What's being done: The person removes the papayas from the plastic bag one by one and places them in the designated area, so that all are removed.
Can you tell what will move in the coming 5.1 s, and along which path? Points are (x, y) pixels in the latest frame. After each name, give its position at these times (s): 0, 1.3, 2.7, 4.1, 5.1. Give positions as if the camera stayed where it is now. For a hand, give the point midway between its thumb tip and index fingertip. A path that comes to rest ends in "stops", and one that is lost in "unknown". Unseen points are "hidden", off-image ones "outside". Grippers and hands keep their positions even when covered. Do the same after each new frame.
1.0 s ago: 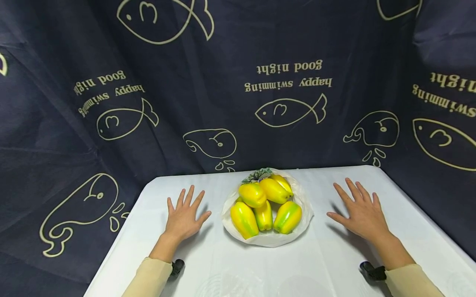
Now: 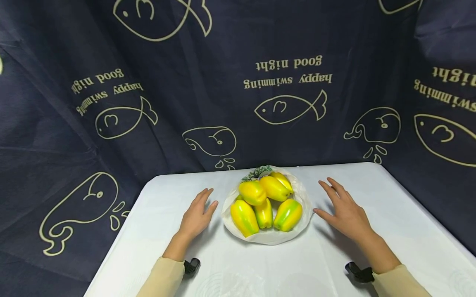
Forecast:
yellow-green papaya: (252, 192) (252, 192) (253, 191) (313, 177) (323, 186)
left hand: (215, 196) (230, 196) (230, 200) stops
right hand: (319, 196) (271, 196) (256, 194) (318, 182) (330, 189)

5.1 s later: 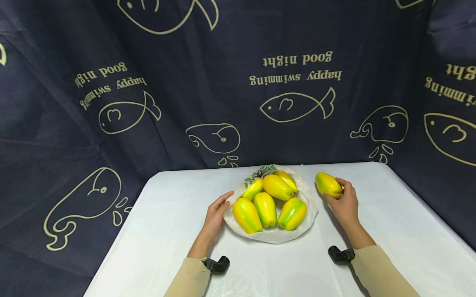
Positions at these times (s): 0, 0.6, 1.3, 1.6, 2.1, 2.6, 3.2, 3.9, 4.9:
green-striped yellow papaya: (292, 214) (292, 214) (292, 214) (292, 214) (292, 214) (292, 214) (292, 214) (293, 214) (307, 198)
right hand: (335, 188) (335, 188) (333, 186) (330, 182) (313, 189) (297, 204) (294, 212) (296, 213) (314, 196)

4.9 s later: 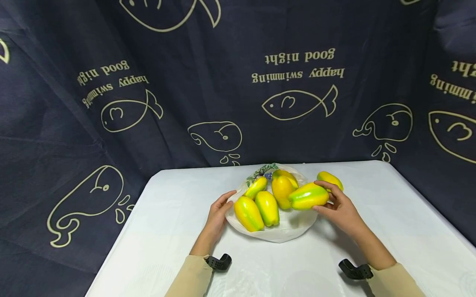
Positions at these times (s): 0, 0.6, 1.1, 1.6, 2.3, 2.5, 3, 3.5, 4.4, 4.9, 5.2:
green-striped yellow papaya: (309, 196) (326, 183) (341, 177) (351, 174) (356, 181) (356, 182) (354, 186) stops
right hand: (316, 195) (337, 181) (352, 175) (363, 174) (366, 183) (366, 186) (364, 190) (362, 189) (360, 182) (345, 177) (327, 177)

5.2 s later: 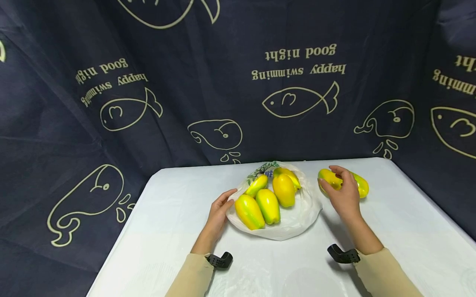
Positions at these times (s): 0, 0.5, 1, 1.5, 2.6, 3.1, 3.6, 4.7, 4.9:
golden yellow papaya: (284, 190) (284, 190) (284, 190) (283, 190) (295, 190) (308, 184) (325, 180) (367, 177) (370, 179)
right hand: (328, 174) (301, 181) (287, 184) (283, 184) (297, 183) (315, 180) (332, 175) (378, 176) (379, 177)

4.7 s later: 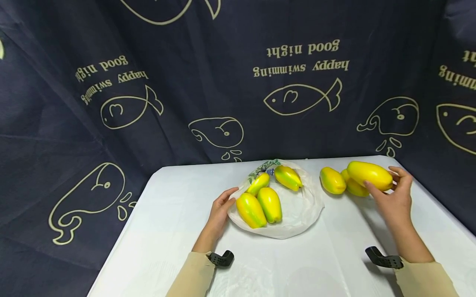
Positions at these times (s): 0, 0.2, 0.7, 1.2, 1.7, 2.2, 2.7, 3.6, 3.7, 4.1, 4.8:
golden yellow papaya: (370, 176) (373, 178) (388, 177) (390, 180) (387, 185) (381, 187) (384, 186) stops
right hand: (381, 175) (383, 176) (398, 178) (401, 181) (395, 186) (391, 188) (393, 187) (385, 173) (382, 171) (362, 169) (322, 178)

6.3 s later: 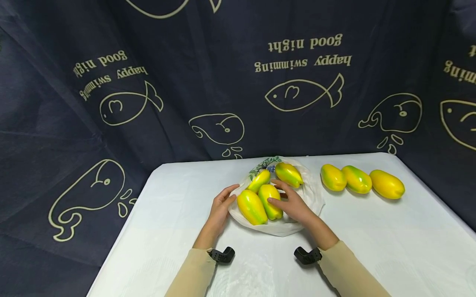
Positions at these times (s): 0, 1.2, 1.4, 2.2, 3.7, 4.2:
yellow-green papaya: (271, 202) (277, 199) (282, 199) (306, 193) (357, 197) (365, 200)
right hand: (271, 190) (278, 189) (284, 189) (314, 185) (368, 193) (377, 198)

